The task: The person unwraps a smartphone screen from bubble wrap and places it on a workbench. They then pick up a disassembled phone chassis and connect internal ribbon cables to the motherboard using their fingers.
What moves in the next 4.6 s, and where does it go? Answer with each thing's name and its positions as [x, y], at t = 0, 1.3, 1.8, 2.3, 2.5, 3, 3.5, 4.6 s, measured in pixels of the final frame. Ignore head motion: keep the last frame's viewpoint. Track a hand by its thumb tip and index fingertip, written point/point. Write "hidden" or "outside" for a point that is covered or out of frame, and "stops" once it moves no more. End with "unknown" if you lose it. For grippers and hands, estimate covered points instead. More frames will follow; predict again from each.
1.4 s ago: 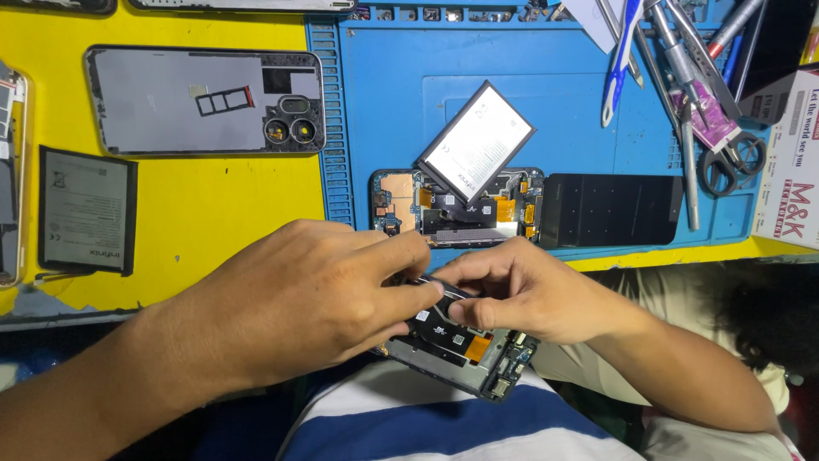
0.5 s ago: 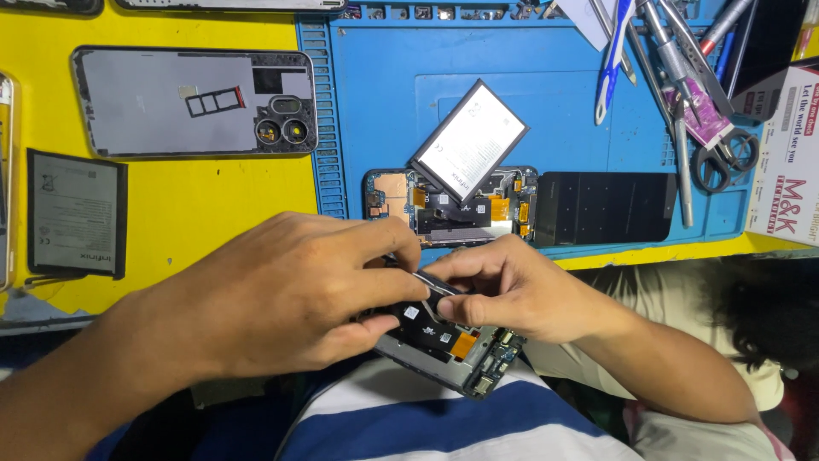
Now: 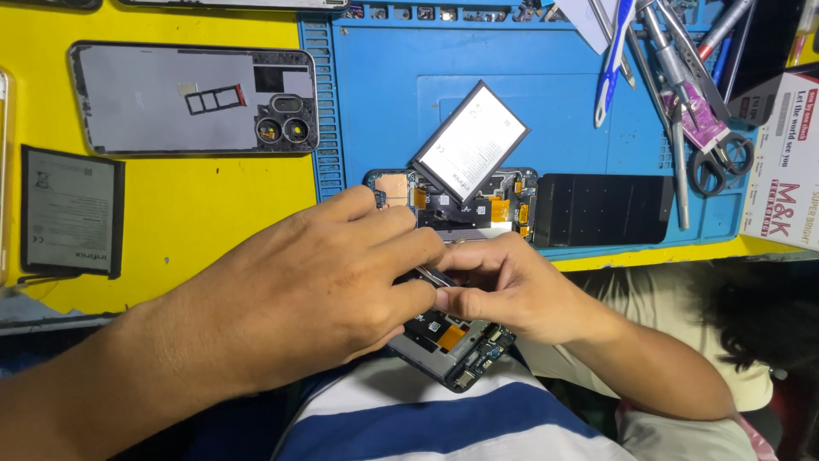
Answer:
open phone chassis with copper-shielded motherboard: [420, 310] [424, 312] [428, 309] [431, 303] [435, 302] [431, 289] [437, 230] [440, 241]
left hand: [413, 295]/[409, 302] [412, 283]/[402, 310] [417, 281]/[411, 302] [426, 282]/[416, 300] [435, 295]/[424, 301] [434, 282]/[421, 297] [410, 262]/[358, 142] [425, 267]/[429, 238]
right hand: [433, 297]/[413, 296] [454, 318]/[410, 288] [453, 356]/[416, 282] [442, 337]/[424, 285] [444, 330]/[425, 278] [433, 315]/[426, 269] [443, 268]/[465, 222] [450, 242]/[461, 202]

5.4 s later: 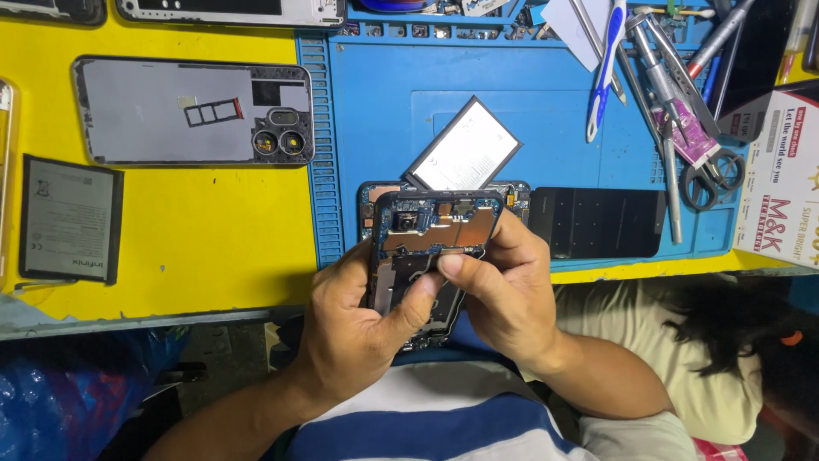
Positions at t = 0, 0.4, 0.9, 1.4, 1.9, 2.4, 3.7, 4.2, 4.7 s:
open phone chassis with copper-shielded motherboard: [429, 269] [425, 275] [416, 290] [419, 296] [417, 295] [421, 302] [427, 313] [438, 316] [437, 324]
left hand: [429, 283]/[419, 256] [424, 286]/[421, 267] [426, 282]/[431, 265] [431, 265]/[434, 249] [424, 259]/[428, 240] [430, 275]/[426, 270] [439, 288]/[435, 275] [412, 290]/[402, 306] [398, 295]/[395, 308]
right hand: [447, 257]/[446, 242] [446, 264]/[451, 245] [448, 257]/[437, 247] [451, 254]/[446, 258] [477, 262]/[442, 240] [471, 266]/[448, 248] [482, 276]/[458, 270] [491, 264]/[464, 247] [492, 269]/[469, 268]

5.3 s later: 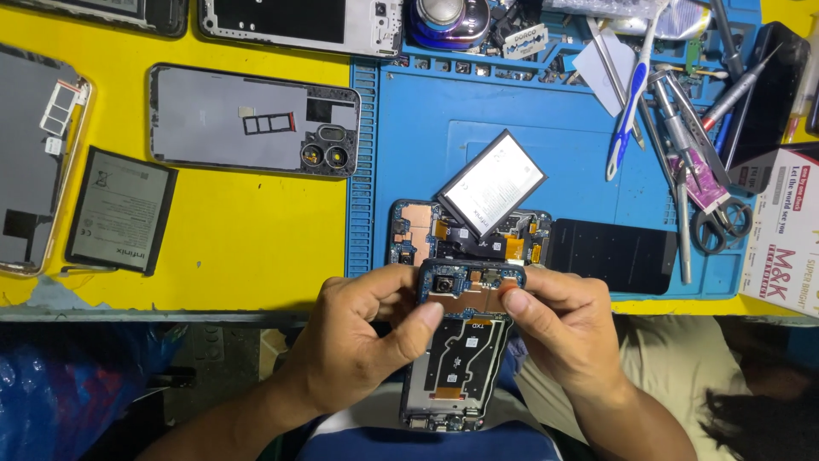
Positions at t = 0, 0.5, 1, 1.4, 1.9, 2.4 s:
open phone chassis with copper-shielded motherboard: [458, 343] [453, 346] [449, 344] [443, 341] [437, 349] [448, 391]
left hand: [438, 313]/[436, 323] [463, 303]/[473, 287] [472, 314]/[475, 292] [467, 311]/[477, 284] [457, 322]/[437, 331] [445, 352]/[414, 365]
right hand: [510, 297]/[491, 271] [502, 296]/[479, 276] [493, 292]/[476, 278] [490, 291]/[470, 286] [482, 297]/[464, 293] [457, 335]/[431, 290]

